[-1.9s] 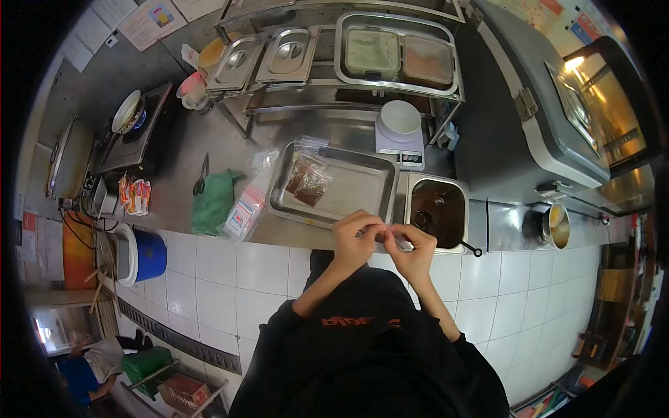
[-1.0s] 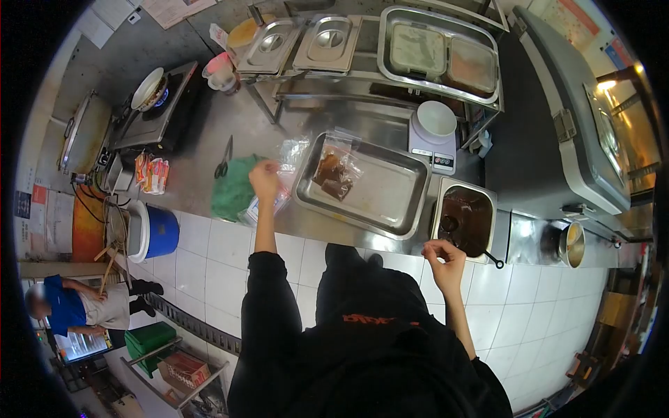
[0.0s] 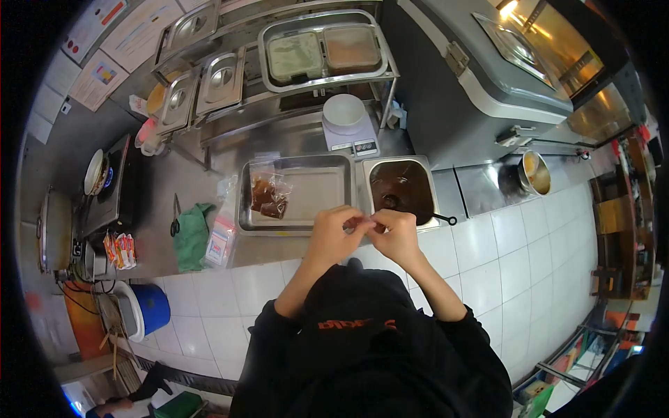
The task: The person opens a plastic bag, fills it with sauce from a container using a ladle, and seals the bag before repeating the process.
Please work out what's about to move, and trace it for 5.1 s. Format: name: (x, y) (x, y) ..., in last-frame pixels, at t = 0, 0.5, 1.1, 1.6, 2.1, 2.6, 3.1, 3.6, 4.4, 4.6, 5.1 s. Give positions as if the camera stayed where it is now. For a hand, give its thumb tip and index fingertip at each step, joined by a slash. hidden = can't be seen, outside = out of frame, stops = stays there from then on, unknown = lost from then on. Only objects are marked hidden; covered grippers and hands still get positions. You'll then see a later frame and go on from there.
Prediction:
black ladle: (420, 211) (420, 211) (420, 211) (420, 211) (420, 209) (423, 192) (421, 214) (421, 203) (485, 135) (483, 130) (468, 140)
small clear zip bag: (370, 224) (365, 231) (377, 216) (367, 243) (355, 242) (371, 235) (388, 231) (357, 228) (395, 190) (402, 186) (404, 173)
left hand: (368, 219)/(363, 214) (356, 225)/(349, 226) (362, 216)/(358, 215) (377, 235)/(386, 227) (359, 239)/(365, 232) (380, 230)/(383, 222) (395, 233)/(393, 219) (365, 233)/(361, 214) (401, 193)/(394, 163) (410, 189)/(402, 159) (414, 181)/(403, 145)
right hand: (365, 222)/(370, 219) (381, 234)/(376, 229) (392, 203)/(389, 201) (389, 230)/(381, 225) (432, 210)/(451, 202) (443, 191)/(439, 192) (431, 212)/(429, 212) (445, 208)/(442, 204) (529, 165)/(527, 157) (529, 162)/(527, 154) (509, 167)/(511, 160)

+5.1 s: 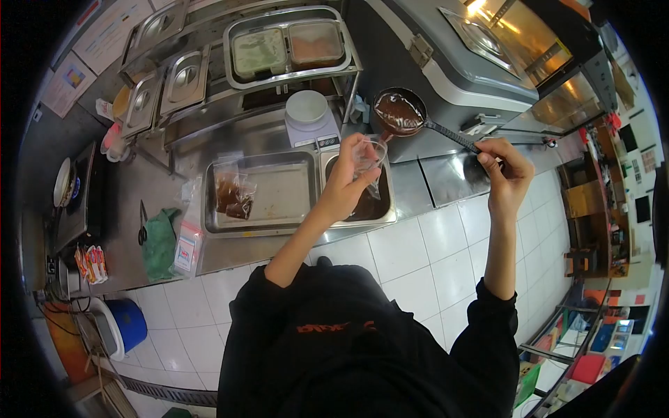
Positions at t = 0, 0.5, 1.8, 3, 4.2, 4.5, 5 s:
black ladle: (433, 126) (440, 125) (380, 196) (346, 209) stops
small clear zip bag: (369, 163) (371, 159) (346, 185) (272, 192) (234, 194) stops
small clear zip bag: hidden hidden hidden hidden (188, 214) (185, 200) (336, 195)
left hand: (380, 170)/(367, 135) (379, 167)/(368, 132) (351, 193)/(338, 166) (259, 187)/(259, 187) (179, 213)/(177, 209) (177, 198)/(178, 199) (323, 206)/(312, 203)
right hand: (475, 150)/(477, 144) (483, 149)/(485, 143) (379, 198)/(383, 185) (327, 212)/(326, 209) (351, 227)/(351, 234) (339, 225)/(335, 223) (346, 216)/(345, 217)

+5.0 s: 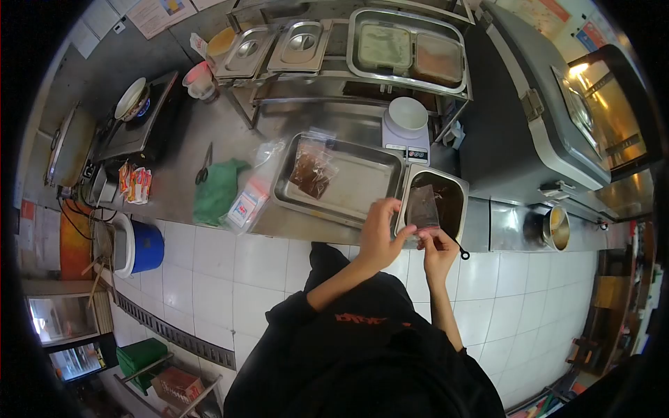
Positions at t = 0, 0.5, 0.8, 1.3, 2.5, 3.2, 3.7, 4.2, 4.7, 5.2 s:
black ladle: (447, 233) (447, 233) (447, 233) (447, 233) (450, 229) (463, 225) (453, 231) (461, 219) (497, 201) (537, 180)
square steel sauce container: (435, 205) (435, 205) (435, 205) (435, 205) (435, 205) (454, 213) (453, 213) (445, 206) stops
small clear zip bag: (422, 210) (418, 239) (403, 243) (415, 236) (385, 228) (432, 227) (426, 223) (405, 217) (425, 201) (444, 204)
left hand: (411, 216)/(402, 209) (404, 241)/(398, 239) (388, 244)/(384, 241) (402, 241)/(398, 237) (390, 231)/(399, 217) (435, 235)/(434, 217) (428, 230)/(426, 210) (406, 223)/(407, 200) (427, 210)/(429, 181) (449, 208)/(448, 178)
right hand: (421, 231)/(420, 232) (415, 245)/(418, 248) (408, 259)/(406, 253) (430, 229)/(431, 228) (456, 236)/(468, 229) (480, 232)/(474, 228) (460, 233)/(456, 229) (484, 237)/(480, 230) (517, 223)/(515, 216) (561, 216)/(560, 207)

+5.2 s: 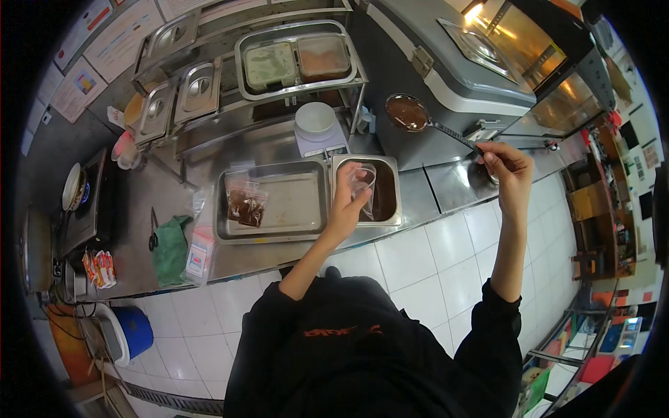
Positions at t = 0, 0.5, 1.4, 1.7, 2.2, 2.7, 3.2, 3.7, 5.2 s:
black ladle: (437, 126) (417, 141) (406, 144) (396, 159) (407, 165) (382, 201) stops
small clear zip bag: (364, 187) (365, 176) (365, 172) (357, 179) (351, 189) (366, 191) (366, 204) (366, 210) (248, 200)
left hand: (371, 189)/(359, 162) (374, 178)/(361, 147) (374, 175)/(361, 144) (365, 187)/(355, 160) (358, 196)/(348, 172) (368, 198)/(361, 172) (355, 195)/(357, 190) (360, 198)/(361, 196) (199, 223)/(198, 223)
right hand: (483, 150)/(478, 142) (471, 158)/(464, 151) (466, 164)/(453, 154) (436, 174)/(429, 167) (432, 189)/(428, 181) (376, 203)/(374, 188) (384, 202)/(387, 189) (367, 204)/(368, 200) (388, 225)/(384, 223)

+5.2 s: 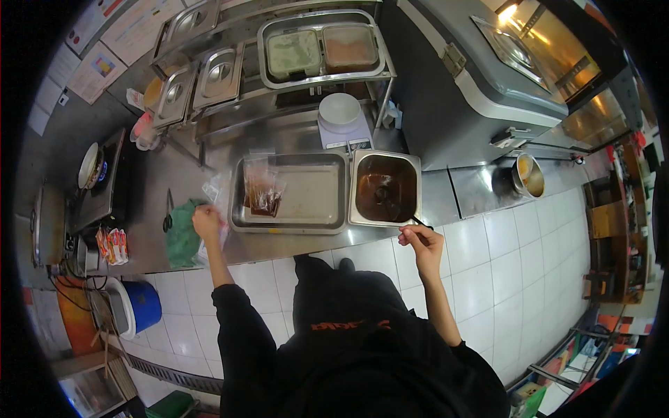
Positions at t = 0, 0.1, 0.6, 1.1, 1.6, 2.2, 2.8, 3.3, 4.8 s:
black ladle: (402, 210) (402, 210) (402, 210) (402, 210) (402, 210) (402, 210) (402, 210) (402, 210) (419, 189)
square steel sauce container: (385, 189) (385, 189) (385, 189) (385, 189) (385, 189) (385, 189) (385, 189) (385, 189) (404, 191)
small clear zip bag: (216, 201) (217, 200) (350, 235) (358, 225) (361, 233) (359, 250) (375, 241) (364, 242) (386, 207)
left hand: (215, 208)/(213, 208) (212, 207)/(210, 205) (341, 230)/(341, 226) (364, 240)/(362, 237) (364, 234)/(363, 237) (355, 241)/(348, 249) (362, 246)/(360, 237) (349, 237)/(346, 200) (388, 206)/(385, 197)
right hand: (405, 228)/(402, 226) (406, 229)/(402, 226) (360, 234)/(358, 227) (371, 237)/(374, 233) (371, 239)/(370, 229) (374, 251)/(369, 245) (392, 230)/(394, 227) (390, 231)/(394, 228) (441, 191)/(433, 187)

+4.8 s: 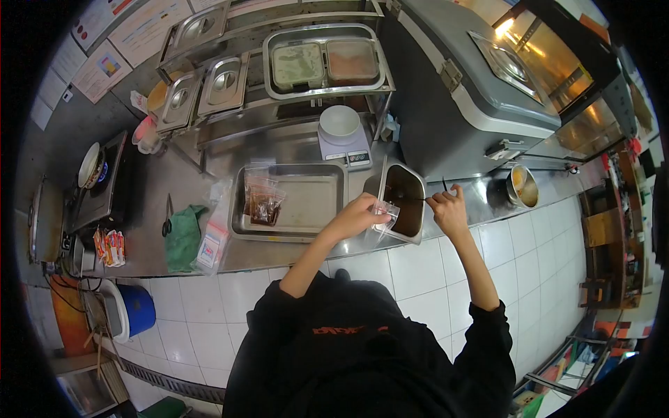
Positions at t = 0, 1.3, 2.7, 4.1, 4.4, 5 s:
black ladle: (416, 200) (417, 198) (435, 164) (419, 174) (413, 195) (386, 231)
square steel sauce container: (401, 202) (378, 201) stops
small clear zip bag: (384, 216) (361, 204) (381, 186) (377, 188) (368, 194) (380, 216)
left hand: (386, 216)/(383, 207) (362, 212)/(354, 189) (386, 190)/(374, 158) (379, 197)/(370, 168) (372, 203)/(361, 177) (377, 218)/(377, 195)
right hand: (437, 202)/(430, 198) (444, 207)/(440, 201) (488, 184)/(480, 178) (450, 195)/(449, 186) (433, 205)/(432, 198) (392, 217)/(393, 213)

